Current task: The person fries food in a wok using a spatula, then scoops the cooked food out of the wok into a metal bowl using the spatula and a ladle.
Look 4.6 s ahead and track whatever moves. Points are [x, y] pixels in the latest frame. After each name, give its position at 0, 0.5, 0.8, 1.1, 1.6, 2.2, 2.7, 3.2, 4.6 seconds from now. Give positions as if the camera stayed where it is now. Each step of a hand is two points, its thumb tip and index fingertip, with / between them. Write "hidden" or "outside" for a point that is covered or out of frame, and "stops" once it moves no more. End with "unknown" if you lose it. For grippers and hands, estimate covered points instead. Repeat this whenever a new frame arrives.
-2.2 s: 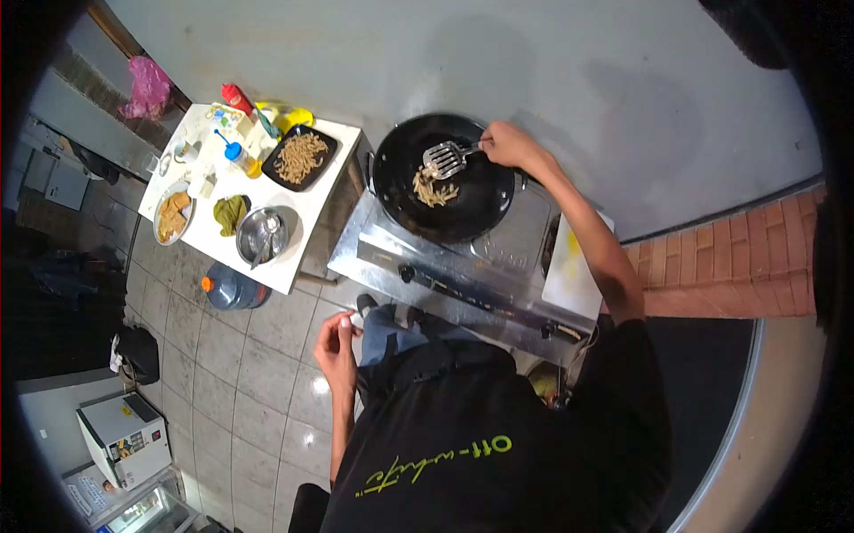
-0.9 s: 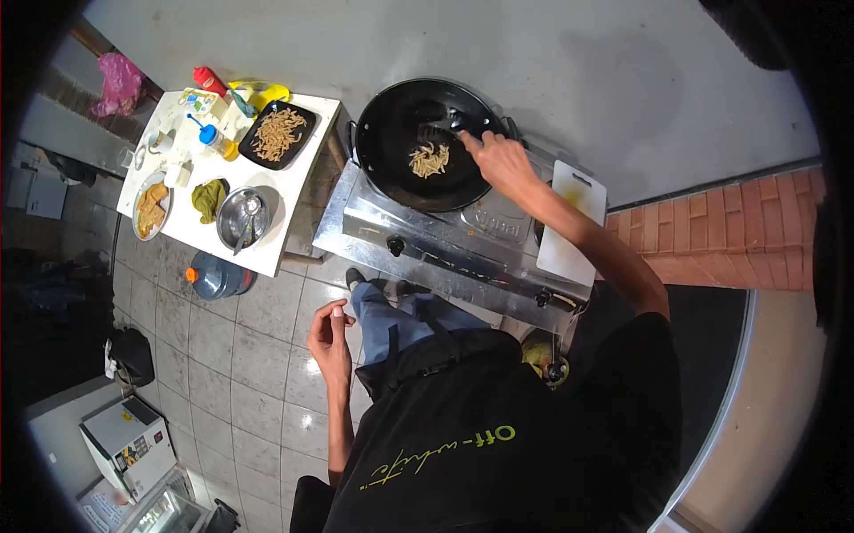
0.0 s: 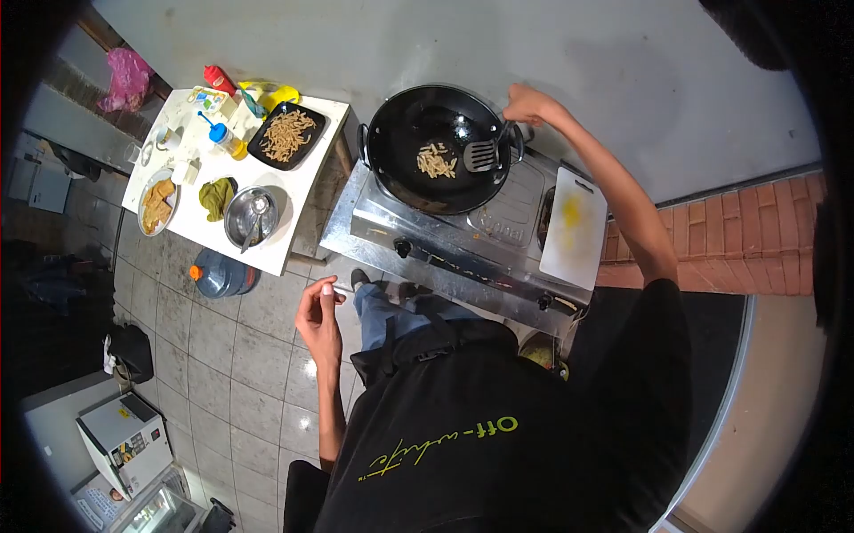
slotted metal spatula: [490, 147] [465, 150] [486, 140] [456, 145] [476, 148] [435, 117] [449, 142] [436, 148] [439, 146]
small batch of fried food strips: [436, 161] [418, 159] [442, 157] [418, 154] [438, 159] [435, 158] [427, 166] [416, 147] [407, 140]
left hand: [327, 286]/[334, 280] [347, 318]/[353, 313] [360, 305]/[366, 301] [355, 303]/[363, 299] [346, 303]/[349, 291] [331, 296]/[337, 286] [291, 252]/[301, 247] [237, 200]/[247, 197] [259, 182]/[269, 185]
right hand: [511, 116]/[525, 117] [497, 119]/[518, 122] [511, 110]/[519, 115] [481, 121]/[498, 124] [487, 111]/[501, 114] [470, 126]/[452, 115] [486, 166]/[470, 147] [462, 156]/[468, 154] [474, 138]/[484, 152]

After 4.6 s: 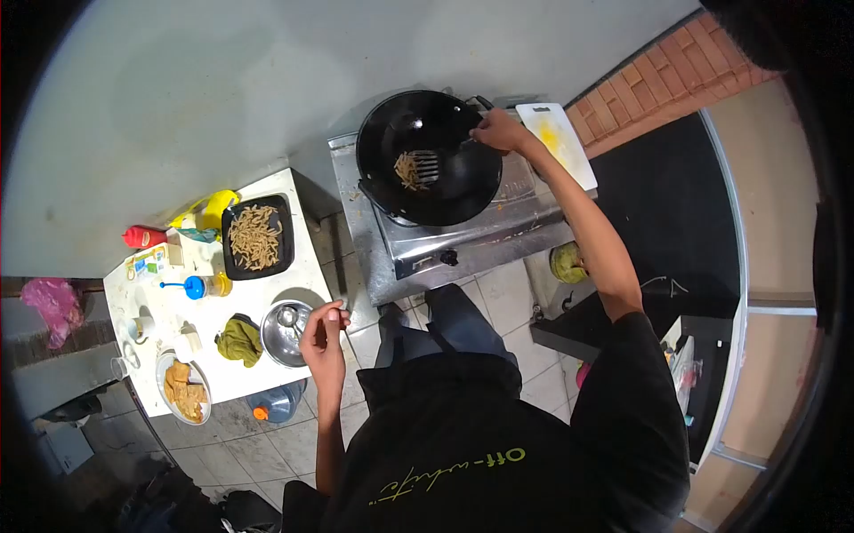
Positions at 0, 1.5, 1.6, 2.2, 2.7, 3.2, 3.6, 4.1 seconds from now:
slotted metal spatula: [440, 157] [482, 143] [490, 134] [495, 151] [456, 165] [443, 168] [466, 166] [458, 197]
small batch of fried food strips: [408, 169] [435, 173] [438, 173] [442, 176] [419, 173] stops
left hand: [334, 311]/[340, 304] [459, 356]/[455, 347] [468, 345]/[464, 337] [442, 308]/[440, 299] [329, 336]/[332, 325] [315, 329]/[321, 322] [324, 309]/[329, 301] [350, 297]/[357, 291]
right hand: [470, 133]/[483, 139] [493, 113]/[499, 115] [495, 113]/[499, 113] [510, 130]/[517, 134] [491, 140]/[500, 149] [475, 161]/[488, 167] [488, 191]/[494, 180] [470, 233]/[480, 237]

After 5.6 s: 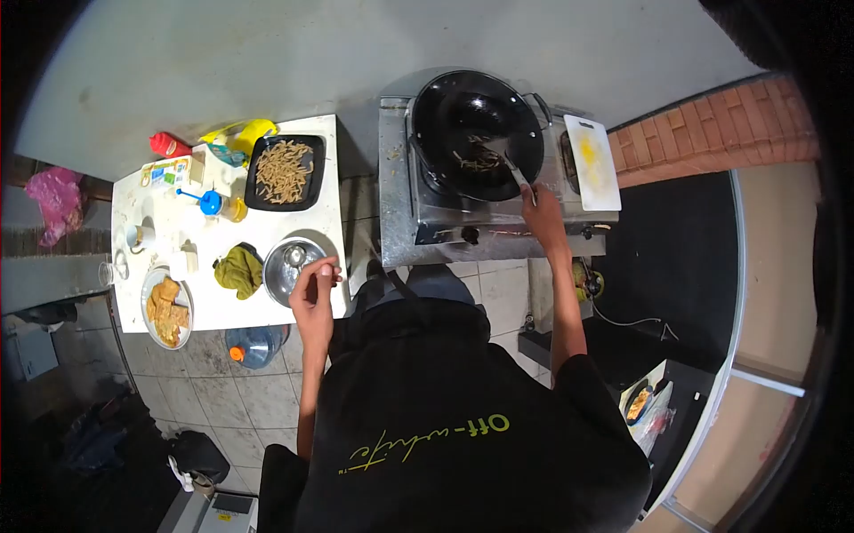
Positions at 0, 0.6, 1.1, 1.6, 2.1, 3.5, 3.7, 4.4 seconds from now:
slotted metal spatula: [507, 161] [513, 168] [510, 176] [503, 180] stops
small batch of fried food strips: [478, 156] [472, 148] [470, 140] stops
left hand: [328, 267]/[335, 261] [329, 297]/[333, 288] [430, 317]/[430, 309] [481, 348]/[478, 341] [570, 321]/[553, 289] outside/[560, 519] outside/[540, 505] [545, 356]/[567, 351]
right hand: [526, 187]/[531, 191] [537, 202]/[540, 201] [537, 206]/[539, 209] [527, 224]/[528, 211] [553, 323]/[531, 296] outside [546, 521]/[541, 516] [563, 328]/[559, 328]

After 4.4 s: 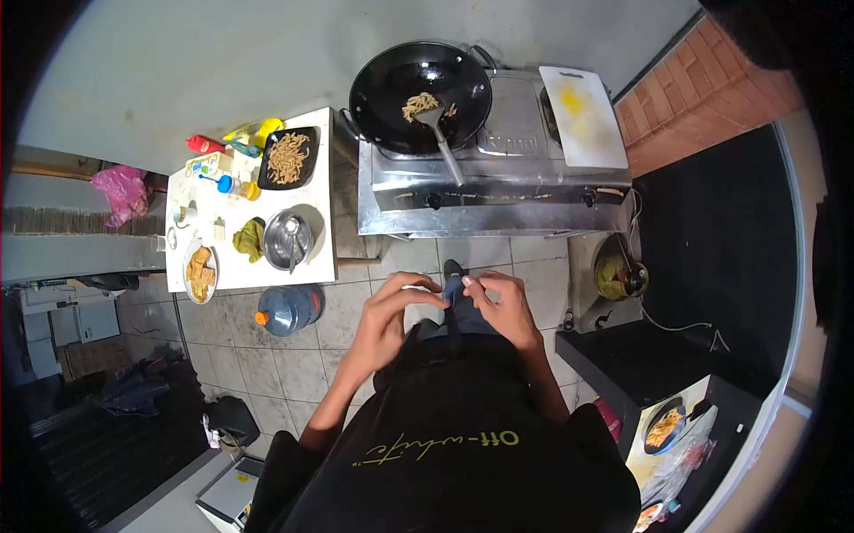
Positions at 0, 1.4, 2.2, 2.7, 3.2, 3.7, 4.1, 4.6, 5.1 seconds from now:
slotted metal spatula: [439, 135] [456, 89] [450, 75] [420, 72] [427, 105] [435, 117] [423, 118] [431, 126] [431, 109]
small batch of fried food strips: [422, 105] [422, 105] [422, 105] [422, 105] [413, 118] [409, 112] [401, 104] [386, 94] [390, 82]
left hand: [400, 299]/[428, 299] [313, 194]/[332, 200] [283, 166]/[292, 167] [285, 174]/[293, 177] [271, 190]/[278, 192] [301, 200]/[305, 199] [313, 198]/[316, 197] [320, 187]/[324, 186] [329, 177]/[334, 177]
right hand: [470, 283]/[471, 285] [473, 82]/[486, 86] [449, 68]/[460, 76] [429, 76]/[443, 77] [434, 126]/[438, 109] [435, 139]/[449, 137] [421, 141]/[424, 125] [433, 148]/[434, 130] [433, 128]/[435, 114]

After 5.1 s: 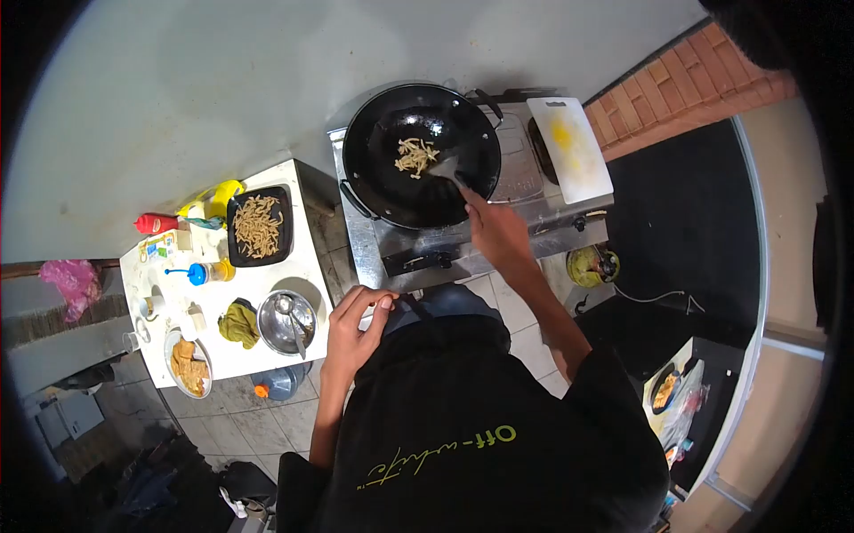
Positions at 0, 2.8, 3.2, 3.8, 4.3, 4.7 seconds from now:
slotted metal spatula: [452, 177] hidden hidden [432, 199] [445, 195] [463, 178]

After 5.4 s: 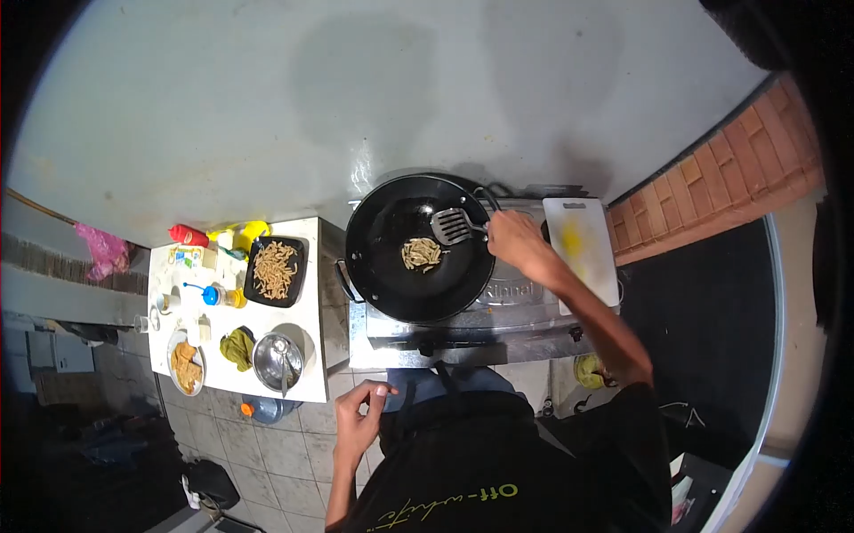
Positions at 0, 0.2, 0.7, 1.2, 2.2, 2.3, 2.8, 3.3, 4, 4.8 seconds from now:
slotted metal spatula: [463, 227] [457, 240] [449, 207] [426, 231] [458, 273] [460, 274] [468, 278] [455, 276] [436, 242] [451, 267]
small batch of fried food strips: [422, 253] [422, 253] [422, 253] [405, 263] [417, 268] [419, 268] [420, 265] [420, 265] [420, 265] [421, 252]
left hand: [385, 386]/[391, 392] [395, 398]/[405, 403] [375, 403]/[402, 403] [392, 402]/[416, 403] [402, 397]/[423, 400] [406, 397]/[426, 400] [404, 411]/[424, 412] [402, 417]/[420, 416] [397, 418]/[412, 422] [404, 406]/[418, 408]
right hand: [492, 230]/[500, 234] [484, 231]/[485, 226] [472, 197]/[484, 198] [452, 210]/[471, 213] [490, 281]/[501, 276] [493, 286]/[505, 283] [496, 299]/[505, 297] [483, 299]/[489, 292] [463, 260]/[468, 251] [487, 288]/[485, 273]

